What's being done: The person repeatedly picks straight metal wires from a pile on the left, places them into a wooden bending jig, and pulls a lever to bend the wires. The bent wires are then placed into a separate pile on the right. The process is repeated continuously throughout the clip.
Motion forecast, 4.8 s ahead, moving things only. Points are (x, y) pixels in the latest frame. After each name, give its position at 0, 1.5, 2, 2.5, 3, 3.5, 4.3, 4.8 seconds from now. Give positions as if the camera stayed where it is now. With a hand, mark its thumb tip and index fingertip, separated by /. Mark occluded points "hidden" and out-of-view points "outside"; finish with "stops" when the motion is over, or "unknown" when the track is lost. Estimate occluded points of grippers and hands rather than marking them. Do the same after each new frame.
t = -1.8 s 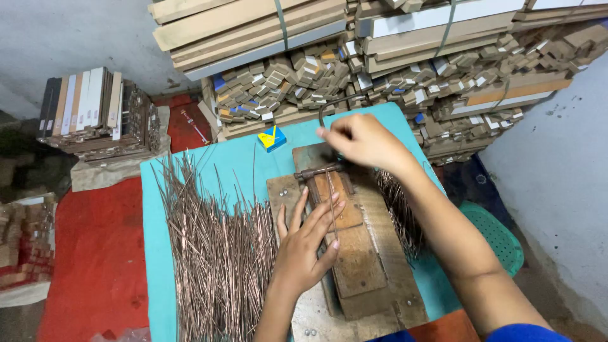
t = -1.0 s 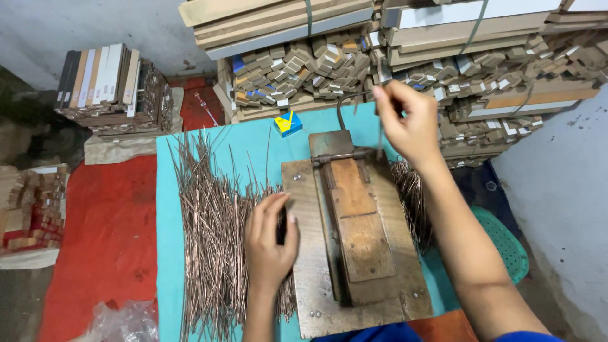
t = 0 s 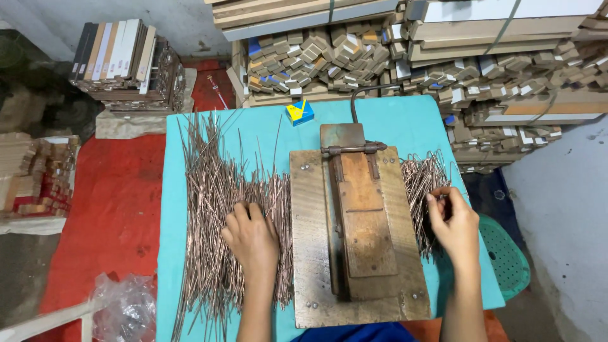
thin copper wires: hidden (259, 178) (325, 174) (366, 136) (373, 137) (377, 136) (376, 119) (353, 60)
left hand: (266, 220)/(256, 208) (253, 188)/(245, 184) (331, 155)/(322, 140) (381, 125)/(376, 104) (391, 113)/(390, 92) (395, 118)/(400, 102) (389, 97)/(395, 76) (363, 14)/outside
right hand: (431, 198)/(434, 196) (435, 198)/(432, 187) (337, 216)/(325, 173) (355, 176)/(350, 170) (361, 174)/(349, 168) (356, 175)/(348, 173) (356, 164)/(353, 166) (346, 102)/(349, 93)

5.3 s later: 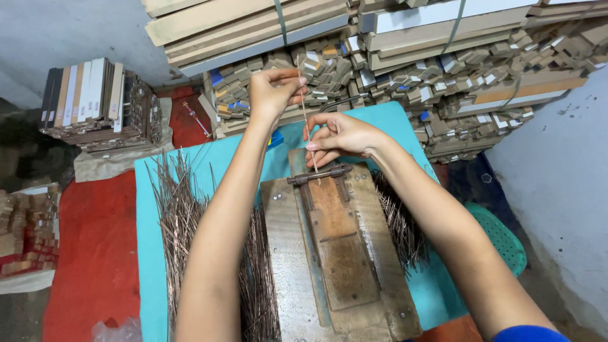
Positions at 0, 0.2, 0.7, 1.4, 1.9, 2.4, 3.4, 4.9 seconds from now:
bent metal jig lever: (323, 108) (323, 108) (323, 108) (323, 108) (323, 108) (323, 108) (373, 74) (318, 92)
thin copper wires: (307, 123) (310, 137) (310, 162) (315, 171) (313, 167) (313, 169) (323, 191) (322, 211)
left hand: (305, 79)/(300, 71) (310, 96)/(305, 88) (310, 126)/(305, 118) (314, 127)/(309, 117) (320, 255)/(334, 209) (325, 265)/(333, 210) (333, 262)/(332, 206) (329, 269)/(329, 212)
right hand: (307, 149)/(304, 139) (311, 163)/(310, 150) (337, 214)/(320, 201) (349, 242)/(320, 222) (348, 242)/(332, 220) (348, 119)/(339, 125) (347, 112)/(367, 65) (322, 93)/(324, 108)

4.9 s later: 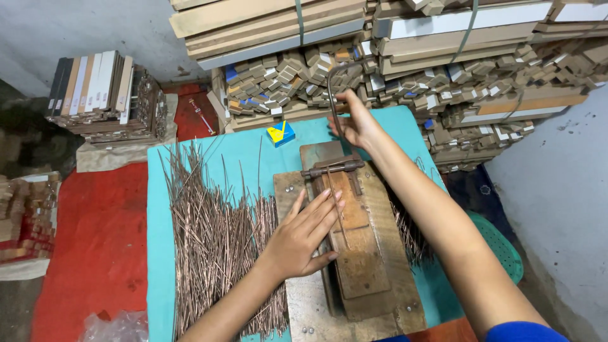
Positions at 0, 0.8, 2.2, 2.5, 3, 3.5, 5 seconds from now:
bent metal jig lever: (331, 92) (330, 117) stops
left hand: (341, 260)/(343, 206) (336, 255)/(341, 205) (261, 255)/(240, 222) (254, 255)/(235, 223) (239, 246)/(243, 238) (245, 239)/(243, 236) (314, 217)/(305, 182)
right hand: (336, 93)/(336, 108) (329, 166)/(330, 167) (403, 185)/(395, 170) (350, 235)/(339, 214) (329, 264)/(313, 245) (330, 262)/(315, 244) (372, 111)/(375, 115)

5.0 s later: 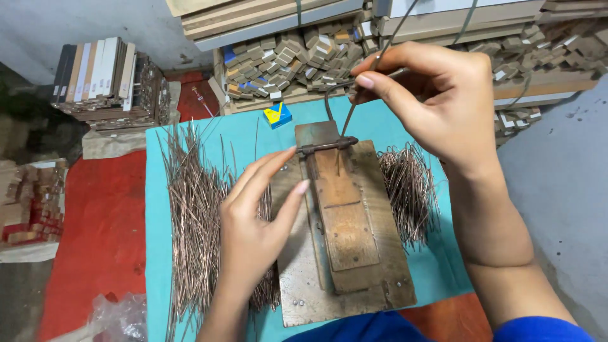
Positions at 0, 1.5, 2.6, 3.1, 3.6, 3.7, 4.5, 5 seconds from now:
bent metal jig lever: (327, 102) (327, 102) (327, 102) (327, 102) (327, 102) (327, 102) (327, 97) (361, 32)
thin copper wires: (366, 81) (356, 108) (344, 61) (327, 90) (323, 124) (321, 131) (326, 145) (332, 150)
left hand: (303, 185)/(293, 150) (351, 164)/(353, 154) (313, 174)/(322, 150) (307, 184)/(321, 170) (319, 191)/(331, 171) (325, 200)/(337, 171) (339, 231)/(345, 173) (336, 233)/(340, 172)
right hand: (359, 74)/(362, 79) (347, 121)/(340, 110) (341, 56)/(337, 48) (325, 80)/(322, 75) (319, 112)/(315, 108) (316, 125)/(313, 121) (330, 94)/(329, 123) (351, 31)/(356, 15)

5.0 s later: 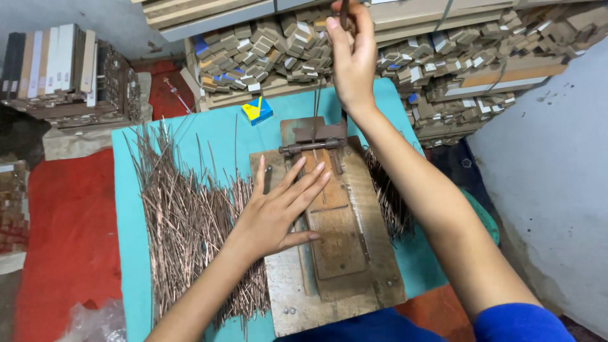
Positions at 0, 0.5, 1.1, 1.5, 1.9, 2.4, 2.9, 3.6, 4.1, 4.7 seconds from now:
bent metal jig lever: (343, 24) (417, 210) (408, 231) (339, 44) (313, 56) (308, 94) stops
thin copper wires: (316, 152) (324, 197) (319, 193) (315, 185) (314, 178) (312, 165) (340, 86) hidden hidden hidden
left hand: (324, 239)/(326, 176) (330, 247)/(315, 181) (331, 269)/(336, 200) (329, 270)/(331, 196) (330, 270)/(329, 193) (333, 256)/(321, 189) (327, 256)/(312, 203) (319, 261)/(302, 209) (322, 260)/(305, 212) (258, 215)/(222, 198)
right hand: (332, 23)/(337, 5) (371, 191)/(391, 151) (383, 173)/(376, 173) (336, 15)/(328, 5) (313, 92)/(317, 91) (310, 139)/(300, 140) (363, 56)/(360, 55) (385, 143)/(385, 130) (316, 233)/(308, 184) (314, 237)/(309, 185)

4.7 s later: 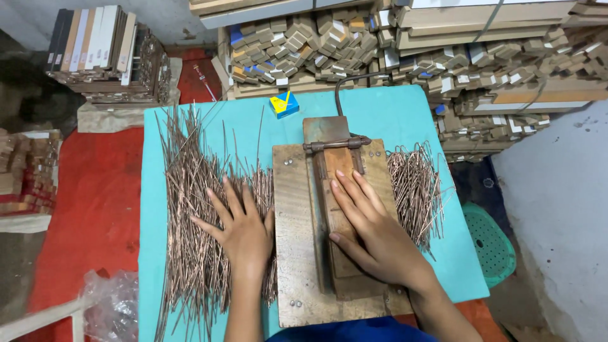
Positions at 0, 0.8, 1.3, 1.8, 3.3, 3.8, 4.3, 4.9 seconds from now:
thin copper wires: hidden hidden (251, 185) (231, 226) (353, 138) (351, 140) (356, 143) (348, 135)
left hand: (274, 207)/(242, 186) (261, 198)/(255, 200) (248, 200)/(244, 198) (200, 218)/(200, 215) (338, 150)/(339, 147) (343, 150)/(345, 147) (355, 150)/(356, 143) (349, 142)/(352, 133)
right hand: (331, 235)/(332, 183) (331, 236)/(332, 184) (334, 236)/(333, 186) (347, 202)/(339, 176) (353, 151)/(346, 152) (345, 164)/(342, 152) (345, 168)/(343, 155) (339, 176)/(330, 160)

